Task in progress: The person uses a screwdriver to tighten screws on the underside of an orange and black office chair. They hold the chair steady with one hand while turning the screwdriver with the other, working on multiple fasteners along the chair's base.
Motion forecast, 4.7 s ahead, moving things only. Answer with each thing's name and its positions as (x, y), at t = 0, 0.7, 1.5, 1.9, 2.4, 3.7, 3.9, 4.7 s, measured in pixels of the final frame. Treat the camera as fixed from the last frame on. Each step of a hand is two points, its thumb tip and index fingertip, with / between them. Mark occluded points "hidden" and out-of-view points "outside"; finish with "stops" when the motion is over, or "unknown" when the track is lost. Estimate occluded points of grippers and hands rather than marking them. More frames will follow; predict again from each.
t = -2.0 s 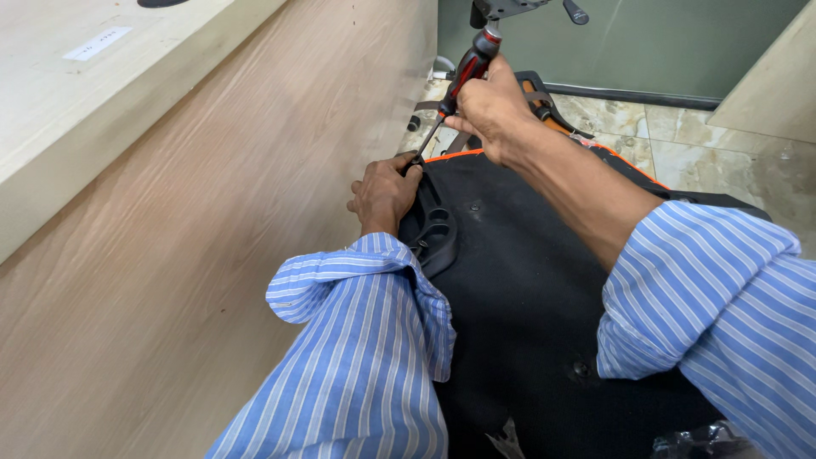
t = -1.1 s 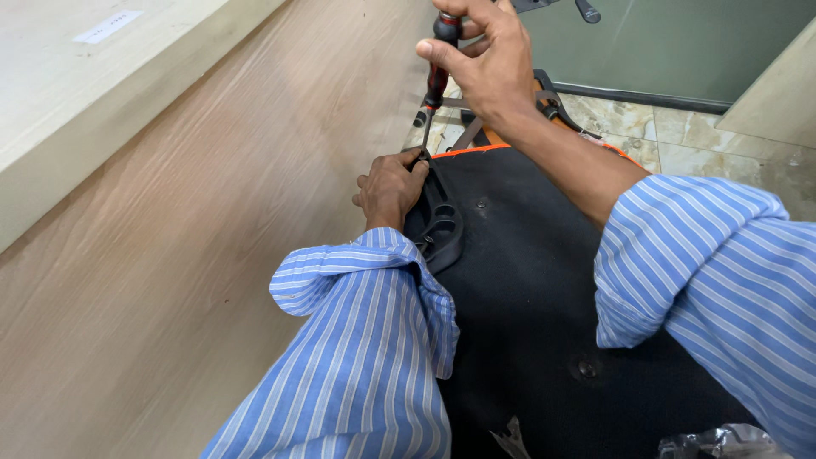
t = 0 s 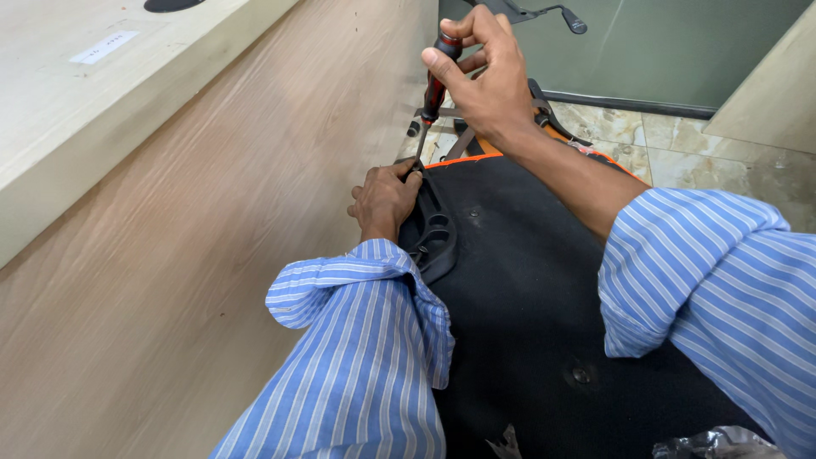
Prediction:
red and black screwdriver: (435, 92) (426, 92) (429, 84) (439, 89) (436, 89) (432, 90) (432, 90) (417, 91)
right hand: (432, 59)/(452, 41) (425, 69)/(424, 33) (426, 52)/(435, 15) (423, 42)/(461, 42) (433, 65)/(455, 35) (426, 61)/(440, 26) (426, 62)/(441, 22) (417, 58)/(409, 25)

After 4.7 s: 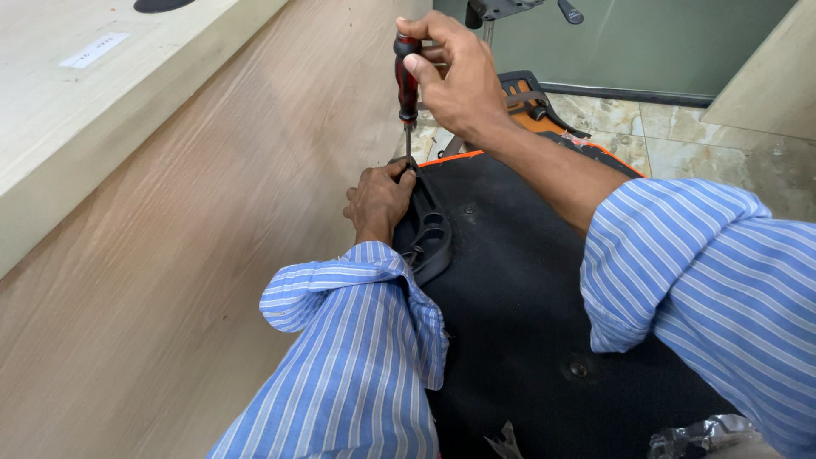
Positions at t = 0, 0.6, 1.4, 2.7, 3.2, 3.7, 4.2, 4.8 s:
red and black screwdriver: (408, 92) (417, 92) (408, 92) (409, 97) (423, 95) (406, 100) (398, 105) (408, 99)
right hand: (407, 59)/(398, 25) (403, 61)/(417, 32) (404, 65)/(399, 19) (410, 92)/(417, 44) (418, 85)/(431, 30) (399, 81)/(397, 32) (398, 90)/(382, 50) (401, 75)/(398, 30)

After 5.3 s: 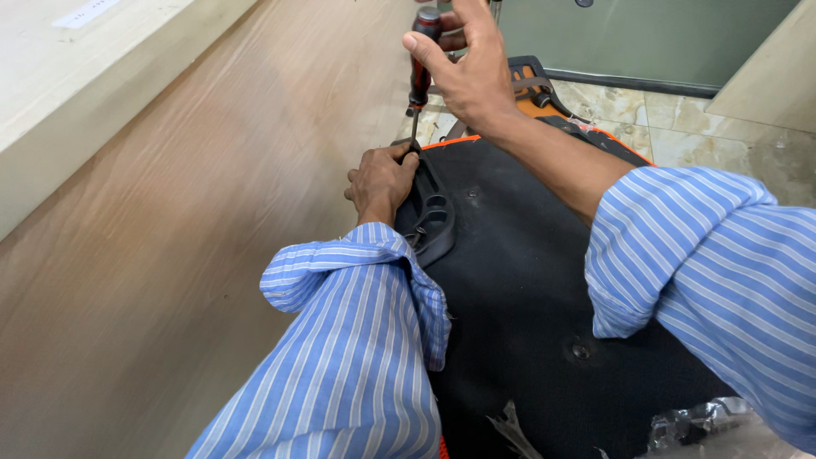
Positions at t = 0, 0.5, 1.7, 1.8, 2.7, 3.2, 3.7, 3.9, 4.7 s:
red and black screwdriver: (421, 74) (425, 72) (423, 76) (422, 78) (424, 78) (439, 79) (413, 77) (426, 77) (408, 76)
right hand: (409, 39)/outside (417, 41)/(433, 12) (417, 63)/(420, 7) (406, 74)/(426, 18) (431, 59)/(430, 14) (433, 68)/(456, 18) (424, 45)/(401, 1) (414, 56)/(437, 18) (416, 40)/(414, 18)

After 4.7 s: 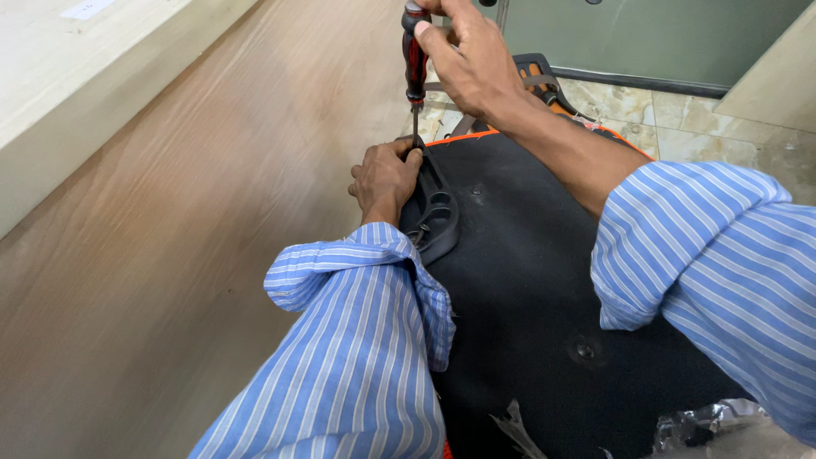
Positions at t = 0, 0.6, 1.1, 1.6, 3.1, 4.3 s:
red and black screwdriver: (416, 69) (422, 64) (417, 63) (429, 50) (437, 50) (430, 59)
left hand: (419, 155)/(416, 143) (419, 154)/(415, 143) (421, 155)/(417, 135) (427, 156)/(421, 128) (431, 156)/(422, 125) (428, 158)/(413, 126)
right hand: (425, 32)/(423, 9) (424, 26)/outside (431, 23)/outside (429, 17)/outside (423, 24)/outside (432, 27)/(429, 11)

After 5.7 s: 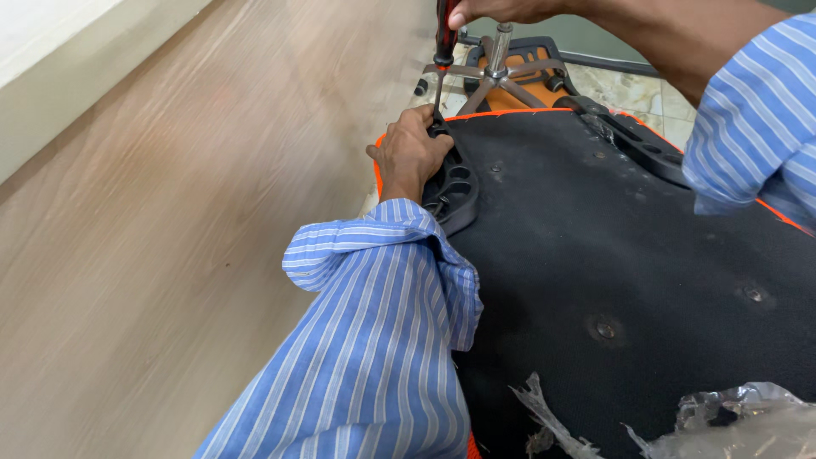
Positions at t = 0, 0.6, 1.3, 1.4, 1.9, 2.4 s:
left hand: (447, 145)/(437, 116) (446, 142)/(431, 108) (444, 145)/(430, 110) (445, 145)/(430, 109) (445, 134)/(430, 114) (466, 155)/(445, 119)
right hand: (447, 25)/(447, 25) (434, 16)/(438, 5) (424, 49)/(457, 19) (419, 33)/(459, 15) (419, 27)/(442, 32) unknown

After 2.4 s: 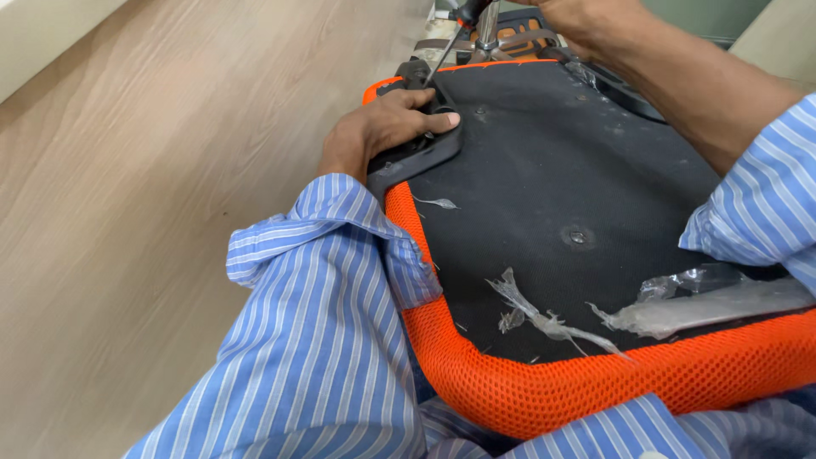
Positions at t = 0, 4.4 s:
left hand: (450, 125)/(428, 96) (410, 137)/(412, 116)

